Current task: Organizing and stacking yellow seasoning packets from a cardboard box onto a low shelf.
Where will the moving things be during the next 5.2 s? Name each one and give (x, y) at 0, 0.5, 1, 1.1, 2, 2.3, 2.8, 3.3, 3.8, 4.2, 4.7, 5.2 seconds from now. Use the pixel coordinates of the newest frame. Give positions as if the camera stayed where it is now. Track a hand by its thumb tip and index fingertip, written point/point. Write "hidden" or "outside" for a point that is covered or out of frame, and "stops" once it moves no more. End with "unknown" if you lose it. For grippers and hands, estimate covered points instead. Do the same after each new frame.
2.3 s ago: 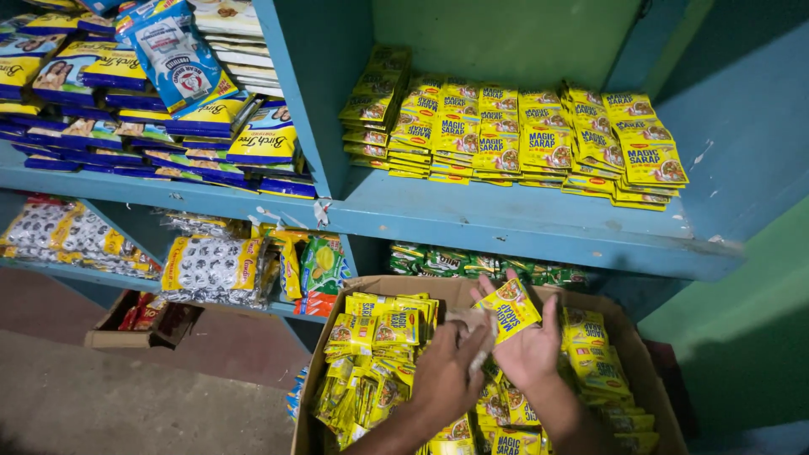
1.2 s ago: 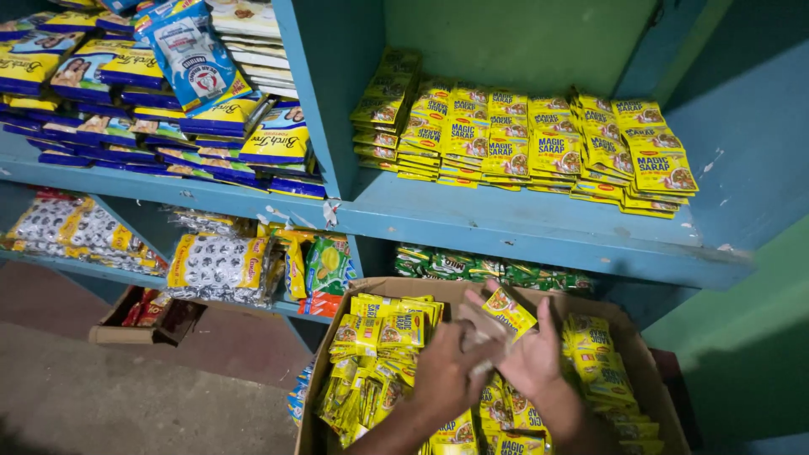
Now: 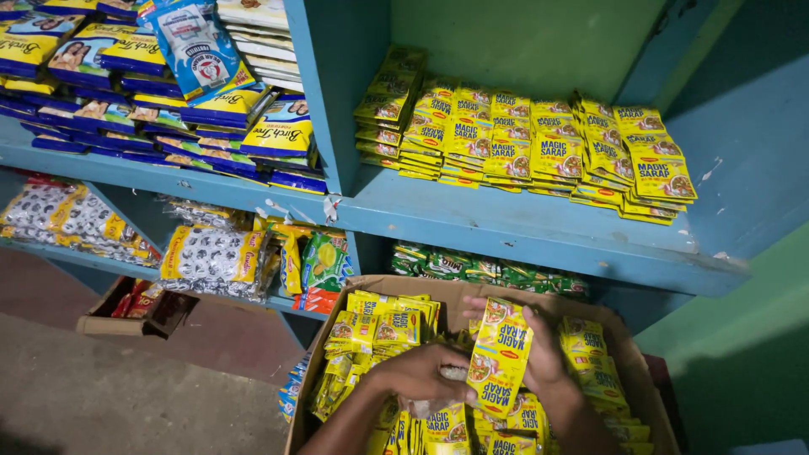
strip of yellow Magic Sarap seasoning packets: (499, 355) (482, 345) (498, 319) (484, 326) (475, 340) (495, 305) (492, 321) (469, 328) (459, 329) stops
beige striped cloth: (442, 383) (433, 366) (421, 307) (418, 301) (461, 306) (472, 316) (441, 309) (425, 348) (420, 344) stops
left hand: (471, 402)/(482, 385) (466, 359)/(468, 347) (419, 295)/(418, 279) (418, 296)/(411, 273) (452, 341)/(474, 292) (462, 358)/(488, 317) (435, 326)/(455, 299) (446, 318)/(452, 309) (437, 316)/(443, 306) (436, 315)/(441, 305) (436, 314)/(442, 304) (434, 313)/(436, 298)
right hand: (529, 307)/(475, 300) (516, 309)/(463, 316) (566, 292)/(494, 275) (544, 298)/(476, 283) (517, 310)/(456, 304) (535, 304)/(466, 297) (551, 290)/(493, 287) (483, 319)/(471, 307) (482, 324)/(468, 310) (478, 330)/(469, 301) (477, 333)/(468, 309) (475, 334)/(476, 303)

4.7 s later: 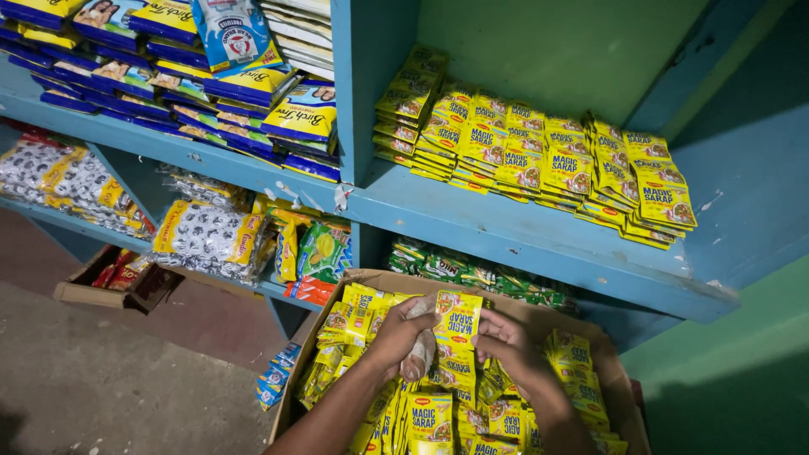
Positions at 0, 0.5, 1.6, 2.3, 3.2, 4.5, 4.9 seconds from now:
strip of yellow Magic Sarap seasoning packets: (455, 331) (454, 331) (468, 333) (486, 309) (478, 328) (473, 333) (478, 308)
beige striped cloth: (418, 341) (420, 338) (428, 346) (477, 341) (424, 311) (420, 305) (465, 330)
left hand: (436, 316)/(443, 307) (435, 315)/(438, 299) (450, 328)/(452, 313) (471, 372)/(492, 342) (425, 310)/(428, 284) (426, 303)/(417, 280) (463, 355)/(481, 328)
right hand: (474, 339)/(467, 314) (471, 340)/(474, 309) (478, 322)/(468, 306) (526, 307)/(474, 299) (549, 323)/(472, 294) (524, 305)/(482, 293) (525, 306)/(459, 298)

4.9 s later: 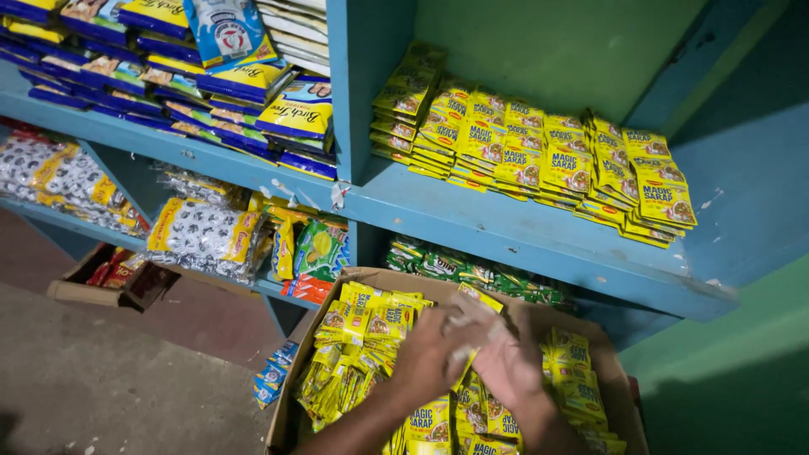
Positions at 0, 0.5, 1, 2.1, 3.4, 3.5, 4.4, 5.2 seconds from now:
strip of yellow Magic Sarap seasoning packets: (479, 307) (484, 307) (459, 347) (487, 330) (474, 352) (473, 354) (489, 317) (505, 314)
beige striped cloth: (466, 329) (473, 335) (441, 317) (429, 361) (468, 330) (459, 321) (462, 330) (472, 341)
left hand: (464, 354)/(482, 328) (468, 371)/(487, 349) (436, 335)/(445, 302) (453, 334)/(466, 330) (465, 366)/(488, 334) (453, 350)/(470, 315) (455, 358)/(474, 328) (468, 369)/(492, 346)
right hand: (527, 306)/(460, 297) (544, 308)/(470, 301) (497, 336)/(463, 317) (495, 325)/(497, 296) (507, 317)/(461, 307) (508, 319)/(454, 311) (505, 329)/(473, 311) (575, 307)/(495, 286)

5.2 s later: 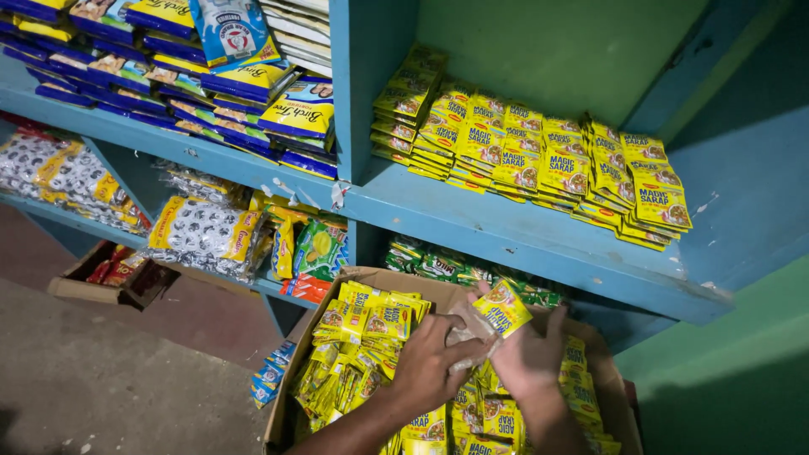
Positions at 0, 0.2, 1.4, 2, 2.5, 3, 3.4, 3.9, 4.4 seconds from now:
strip of yellow Magic Sarap seasoning packets: (501, 312) (489, 308) (474, 319) (487, 322) (473, 317) (474, 317) (467, 319) (475, 322) (492, 310)
beige striped cloth: (468, 339) (467, 329) (436, 306) (424, 315) (430, 326) (424, 324) (428, 327) (426, 318) (467, 339)
left hand: (463, 366)/(487, 344) (460, 366)/(483, 336) (430, 311)/(428, 291) (410, 288)/(415, 284) (412, 292)/(423, 297) (393, 297)/(405, 291) (401, 295)/(417, 295) (424, 294)/(431, 287) (465, 365)/(463, 334)
right hand: (569, 306)/(490, 285) (539, 309)/(470, 293) (513, 318)/(485, 288) (485, 320)/(481, 290) (438, 347)/(452, 310) (429, 353)/(461, 307) (437, 354)/(447, 313) (461, 331)/(464, 309) (504, 318)/(486, 293)

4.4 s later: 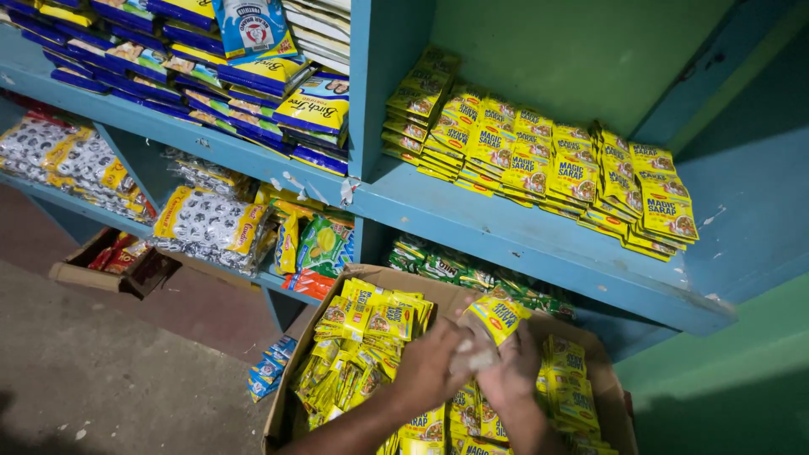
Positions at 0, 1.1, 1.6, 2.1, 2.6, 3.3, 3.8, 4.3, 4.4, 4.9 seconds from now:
strip of yellow Magic Sarap seasoning packets: (498, 316) (479, 338) (469, 334) (470, 337) (473, 323) (480, 326) (491, 324) stops
beige striped cloth: (473, 344) (424, 323) (426, 327) (450, 321) (449, 328) (438, 312) (445, 311) (453, 321) (454, 322) (432, 315)
left hand: (469, 370)/(469, 339) (431, 303)/(428, 290) (429, 307)/(422, 293) (457, 345)/(455, 313) (458, 342)/(464, 318) (443, 322)/(439, 296) (450, 328)/(447, 309) (461, 338)/(457, 313) (459, 339)/(457, 314) (439, 313)/(422, 283)
right hand: (510, 325)/(493, 299) (498, 325)/(490, 311) (488, 327)/(480, 306) (490, 313)/(468, 296) (518, 318)/(485, 304) (530, 319)/(498, 298) (531, 322)/(493, 290) (520, 323)/(482, 297) (520, 323)/(481, 297) (545, 314)/(493, 289)

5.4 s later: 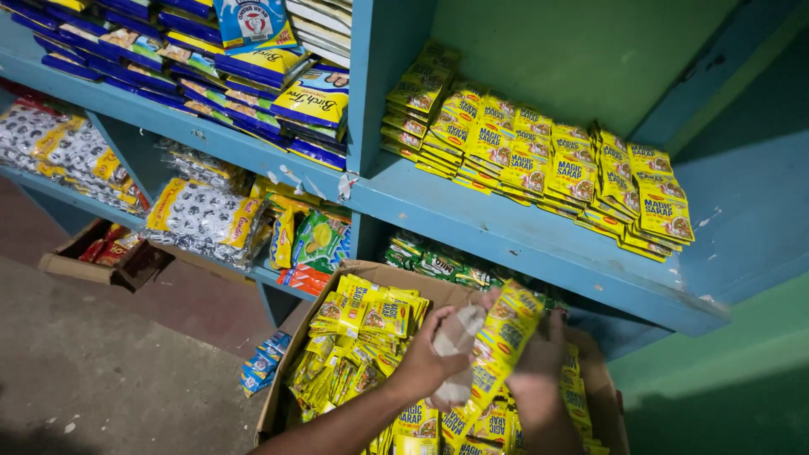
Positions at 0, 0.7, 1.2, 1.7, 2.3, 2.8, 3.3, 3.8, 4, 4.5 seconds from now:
strip of yellow Magic Sarap seasoning packets: (502, 341) (484, 310) (493, 313) (492, 331) (492, 309) (478, 327) (507, 315) (487, 317) (499, 316) (488, 324)
beige striped cloth: (454, 350) (474, 349) (478, 348) (445, 343) (455, 324) (441, 313) (463, 330) (433, 337) (429, 329) hidden
left hand: (473, 358)/(459, 311) (477, 379)/(484, 346) (476, 381)/(486, 345) (460, 346)/(452, 299) (461, 353)/(462, 313) (438, 329)/(439, 295) (454, 358)/(467, 324) (435, 312)/(449, 298) (446, 318)/(441, 298) (417, 304)/(406, 270)
right hand: (560, 310)/(509, 286) (526, 313)/(463, 299) (527, 315)/(483, 297) (554, 310)/(499, 285) (497, 318)/(456, 304) (516, 317)/(474, 299) (556, 318)/(521, 284) (529, 312)/(487, 283) (544, 307)/(508, 284) (515, 322)/(519, 309)

